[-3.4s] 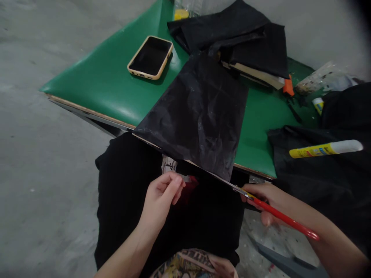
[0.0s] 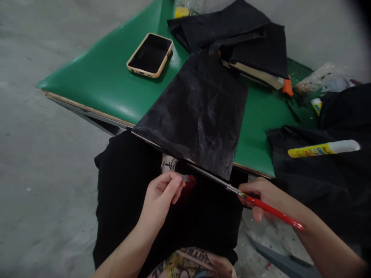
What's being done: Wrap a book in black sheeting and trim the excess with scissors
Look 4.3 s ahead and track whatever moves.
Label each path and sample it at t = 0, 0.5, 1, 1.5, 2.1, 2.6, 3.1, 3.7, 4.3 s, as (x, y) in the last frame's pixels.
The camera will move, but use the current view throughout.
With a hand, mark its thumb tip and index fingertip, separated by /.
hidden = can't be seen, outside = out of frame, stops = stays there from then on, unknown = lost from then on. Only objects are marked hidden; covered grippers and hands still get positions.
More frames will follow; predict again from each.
scissors with red and yellow handles: (241, 195) (263, 217) (253, 197) (249, 193) (247, 192) (249, 196) (249, 197) (240, 190) (237, 189)
right hand: (250, 222)/(252, 207) (275, 245)/(245, 220) (293, 216)/(241, 210) (286, 210)/(247, 209) (272, 213)/(251, 207) (250, 210)/(239, 209) (260, 208)/(234, 208) (275, 200)/(233, 205) (263, 209)/(240, 203)

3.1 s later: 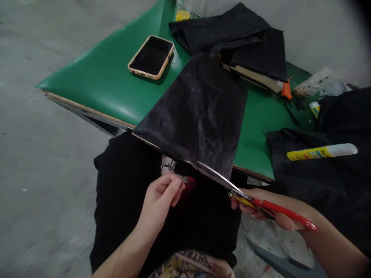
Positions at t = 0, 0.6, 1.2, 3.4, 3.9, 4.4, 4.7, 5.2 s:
scissors with red and yellow handles: (249, 199) (240, 193) (237, 192) hidden (233, 196) (231, 190) (230, 190) (229, 195)
left hand: (179, 177)/(180, 191) (177, 178)/(179, 192) (177, 178)/(179, 191) (169, 179)/(176, 194) (170, 178)/(177, 192) (170, 177)/(178, 191) (170, 177)/(178, 192) (173, 176)/(179, 191)
right hand: (260, 211)/(234, 210) (275, 203)/(233, 208) (263, 212)/(240, 205) unknown

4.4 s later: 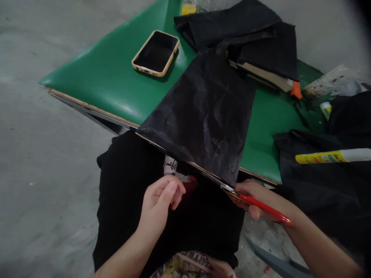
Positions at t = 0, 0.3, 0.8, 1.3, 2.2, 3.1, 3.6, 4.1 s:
scissors with red and yellow handles: (237, 194) (236, 194) (235, 199) (233, 197) hidden (215, 181) (213, 182) hidden
thin strip of black sheeting: hidden hidden hidden (193, 174) (193, 176) (192, 174) (192, 176) (196, 216)
left hand: (174, 179)/(182, 194) (174, 179)/(182, 195) (178, 178)/(183, 194) (196, 173)/(197, 186) (193, 172)/(197, 187) (193, 171)/(201, 186) (195, 173)/(202, 190) (205, 210)/(197, 224)
right hand: (254, 219)/(240, 205) (253, 222)/(247, 207) (233, 203)/(227, 208) (235, 202)/(222, 208) unknown

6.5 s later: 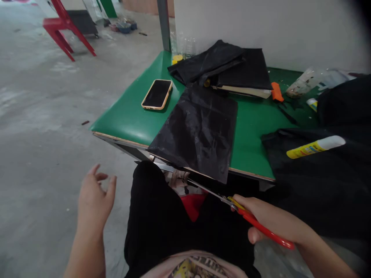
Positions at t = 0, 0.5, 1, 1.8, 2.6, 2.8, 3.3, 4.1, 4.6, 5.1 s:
scissors with red and yellow handles: (237, 207) (226, 190) (223, 191) (236, 202) (226, 191) (226, 199) (285, 208) (264, 151) (271, 147) (271, 147)
book covered in black sheeting: (198, 133) (198, 133) (198, 133) (198, 133) (198, 133) (198, 133) (198, 133) (197, 134) (197, 133) (212, 140)
left hand: (116, 176)/(105, 166) (149, 187)/(142, 177) (150, 185)/(145, 177) (150, 186)/(145, 179) (150, 186)/(146, 182) (150, 186)/(147, 182) (149, 184)/(144, 176) (147, 152)/(156, 159) (151, 149)/(153, 153) (186, 179)/(180, 179)
right hand: (240, 239)/(236, 214) (226, 214)/(224, 196) (222, 213)/(222, 198) (240, 239)/(231, 201) (219, 212)/(226, 201) (220, 218)/(226, 206) (271, 231)/(278, 227) (262, 150)/(277, 158) (209, 183)/(213, 161) (221, 173)/(210, 163)

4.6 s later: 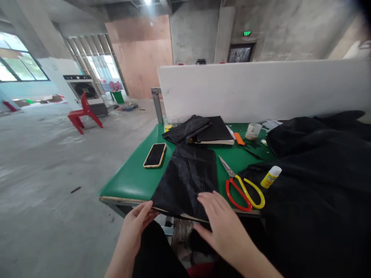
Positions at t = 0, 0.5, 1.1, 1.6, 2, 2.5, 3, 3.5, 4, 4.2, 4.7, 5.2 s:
book covered in black sheeting: (187, 181) (199, 185) (199, 179) (198, 176) (198, 176) (198, 176) (198, 176) (198, 176) (198, 176) (198, 176) (195, 174) (194, 175)
left hand: (153, 201)/(155, 205) (181, 221)/(178, 225) (161, 158)/(160, 168) (173, 143)/(171, 142) (177, 149)/(177, 146) (183, 155)/(184, 145) (185, 158)/(184, 148) (182, 153)/(181, 146) (180, 153)/(181, 146) (180, 153)/(181, 147) (178, 148)/(177, 141) (176, 150)/(175, 146)
right hand: (198, 220)/(197, 201) (207, 211)/(198, 204) (210, 206)/(197, 196) (208, 206)/(194, 193) (204, 207)/(193, 193) (198, 209)/(191, 193) (199, 211)/(191, 196) (194, 213)/(189, 194) (176, 214)/(176, 192) (177, 213)/(176, 192) (169, 212)/(168, 191) (166, 199)/(162, 189)

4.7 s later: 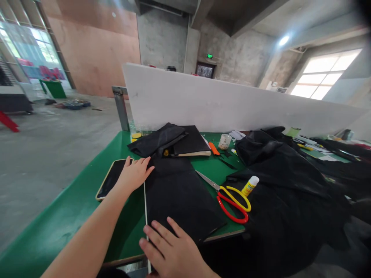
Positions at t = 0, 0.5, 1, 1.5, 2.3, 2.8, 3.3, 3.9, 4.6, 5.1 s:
book covered in black sheeting: (179, 201) (176, 202) (174, 210) (174, 214) (172, 219) (172, 219) (193, 208) (192, 203) (174, 214) (171, 217)
left hand: (153, 167)/(151, 157) (151, 169)/(148, 163) (150, 164)/(147, 167) (147, 164)/(147, 159) (150, 160)/(154, 166) (156, 171)/(165, 168) (154, 160)/(156, 162) (155, 161)/(157, 164) (147, 160)/(149, 162) (156, 164)/(158, 157)
right hand: outside/(141, 241) (139, 258)/(132, 241) (137, 275)/(129, 257) (167, 271)/(160, 243) outside/(155, 245) (200, 233)/(198, 218) (243, 201)/(243, 195) (242, 201)/(241, 195) (200, 223)/(194, 215) outside/(142, 267)

